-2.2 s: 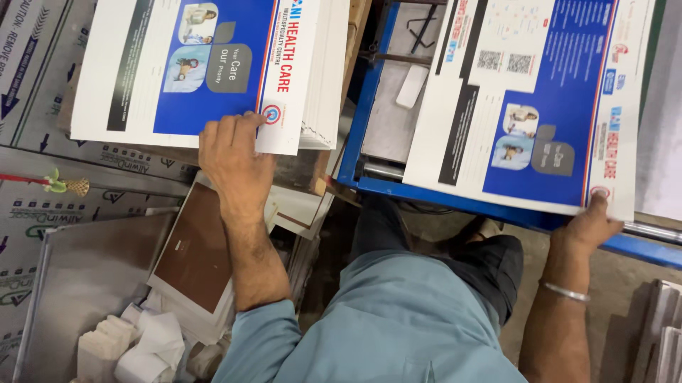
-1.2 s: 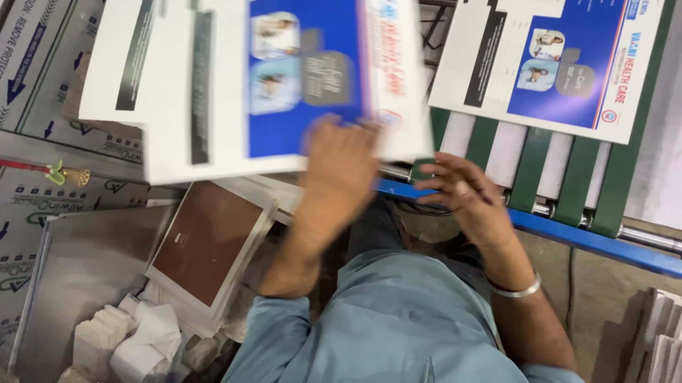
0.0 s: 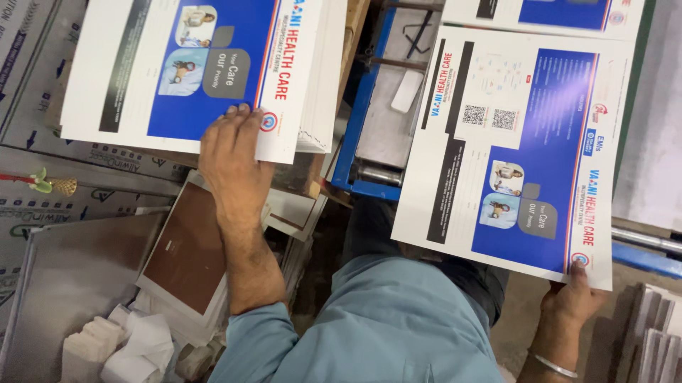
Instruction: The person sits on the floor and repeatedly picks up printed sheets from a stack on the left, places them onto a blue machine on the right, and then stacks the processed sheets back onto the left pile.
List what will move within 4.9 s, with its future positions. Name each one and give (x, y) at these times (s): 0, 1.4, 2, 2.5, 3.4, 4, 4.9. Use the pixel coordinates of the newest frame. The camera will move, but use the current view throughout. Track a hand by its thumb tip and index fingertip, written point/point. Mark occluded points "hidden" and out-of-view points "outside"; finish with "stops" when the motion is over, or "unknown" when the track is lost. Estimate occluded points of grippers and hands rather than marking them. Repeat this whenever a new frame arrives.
blue and white printed sheet: (519, 149) (503, 73) (503, 73) (503, 73) hidden hidden hidden
blue and white printed sheet: (192, 53) (234, 129) (493, 107) (522, 126) (534, 92) (540, 37) (540, 37)
blue and white printed sheet: hidden (83, 116) (210, 96) (197, 71) (204, 48) (170, 49) (517, 96)
left hand: (265, 131)/(259, 109) (391, 175)/(387, 132) (311, 129)/(287, 83) (283, 146)/(279, 115) (280, 135)/(272, 116) (231, 133)/(229, 100) outside
right hand: (579, 259)/(592, 245) (477, 203)/(457, 175) (628, 199)/(622, 185) (595, 236)/(613, 221) (582, 197)/(585, 190) (527, 197)/(518, 188) (604, 210)/(611, 193)

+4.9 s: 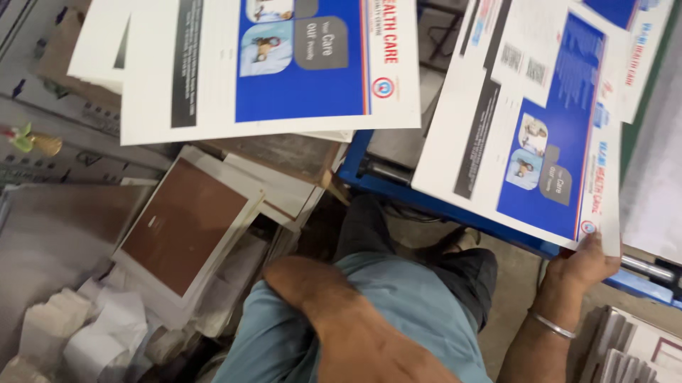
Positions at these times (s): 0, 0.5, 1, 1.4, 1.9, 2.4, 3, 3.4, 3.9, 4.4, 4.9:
blue and white printed sheet: (533, 112) (535, 153) (547, 139) (550, 97) (578, 44) (578, 44) (578, 44) (578, 44) hidden hidden hidden
blue and white printed sheet: (266, 48) (266, 48) (285, 22) (272, 33) (336, 72) (524, 84) (538, 149) (538, 156) (558, 113) (614, 56) (614, 56)
blue and white printed sheet: hidden hidden hidden hidden (128, 57) (232, 48) (239, 21) (233, 5) outside outside outside
left hand: outside outside (340, 123)/(343, 88) (322, 136)/(325, 102) (406, 166)/(408, 125) (356, 109)/(334, 54) (305, 115)/(312, 83) (294, 111)/(297, 84) (303, 116)/(294, 97) (297, 117)/(292, 97) (284, 98)/(288, 61)
right hand: (601, 229)/(609, 214) (589, 267)/(600, 252) (602, 245)/(614, 234) (595, 210)/(589, 202) (518, 199)/(502, 177) (598, 204)/(610, 193) (568, 259)/(583, 248) (549, 274)/(566, 264) (565, 222)/(573, 215) (554, 230)/(548, 223) (518, 195)/(507, 181)

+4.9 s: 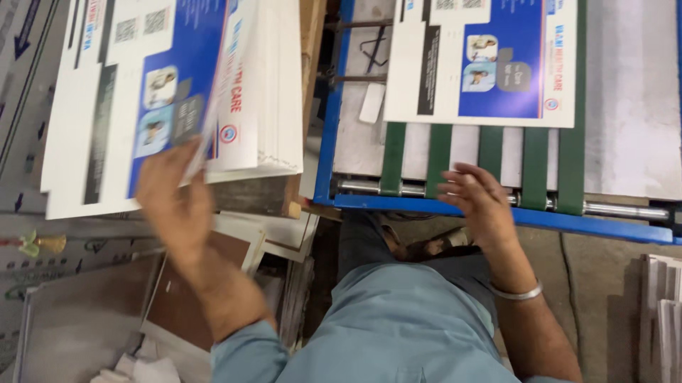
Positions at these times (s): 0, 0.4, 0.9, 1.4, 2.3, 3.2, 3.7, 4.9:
blue and white printed sheet: (149, 80) (254, 132) (445, 97) (433, 128) (428, 59) (428, 59) (428, 59) hidden
blue and white printed sheet: (234, 101) (234, 101) (128, 132) (139, 116) (143, 103) (419, 72) (452, 128) (435, 63)
blue and white printed sheet: hidden hidden hidden hidden hidden (137, 120) (152, 119) (152, 107)
left hand: (206, 171)/(196, 140) (372, 241)/(351, 191) (238, 175)/(221, 143) (233, 181)/(222, 155) (221, 192)/(212, 157) (245, 178)/(226, 149) (237, 177)/(225, 146) (229, 186)/(224, 157)
right hand: (467, 178)/(456, 166) (428, 170)/(424, 151) (566, 163)/(580, 149) (548, 218)/(558, 206) (513, 178)/(504, 175) (535, 148)/(544, 130) (551, 218)/(562, 202) (531, 179)/(526, 175)

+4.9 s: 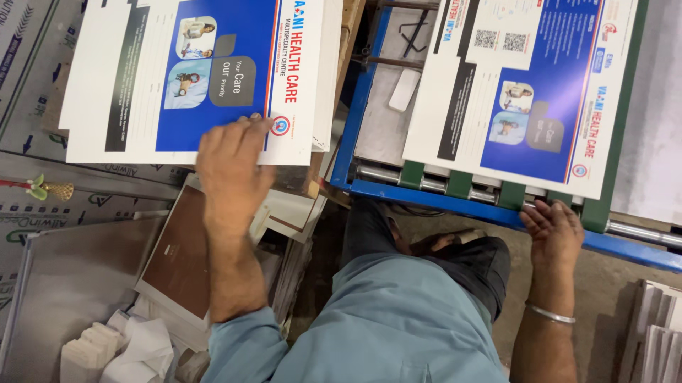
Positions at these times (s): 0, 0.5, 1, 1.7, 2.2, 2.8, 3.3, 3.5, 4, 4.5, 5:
blue and white printed sheet: (197, 53) (310, 89) (487, 96) (506, 128) (523, 110) (531, 55) (531, 55) (531, 55) (531, 55) (531, 55) hidden
blue and white printed sheet: hidden (120, 81) (176, 70) (201, 56) (196, 54) (193, 55) (289, 71) (349, 73) (532, 90) (515, 137) (520, 110)
blue and white printed sheet: hidden hidden hidden hidden hidden hidden (114, 72) (114, 72) (179, 59) (205, 46) (197, 51)
left hand: (264, 151)/(266, 120) (418, 204)/(422, 164) (296, 124)/(273, 81) (274, 144)/(269, 108) (272, 133)/(268, 117) (263, 146)/(261, 118) (380, 178)/(387, 137) (419, 218)/(415, 159) (276, 135)/(274, 101) (276, 134)/(278, 113) (271, 138)/(278, 116)
right hand: (560, 202)/(555, 197) (448, 181)/(446, 146) (602, 186)/(616, 172) (569, 255)/(581, 242) (580, 213)/(593, 201) (556, 204)/(548, 198) (447, 187)/(431, 154) (472, 158)/(474, 134) (608, 188)/(624, 178) (569, 255)/(583, 243) (581, 209)/(593, 197)

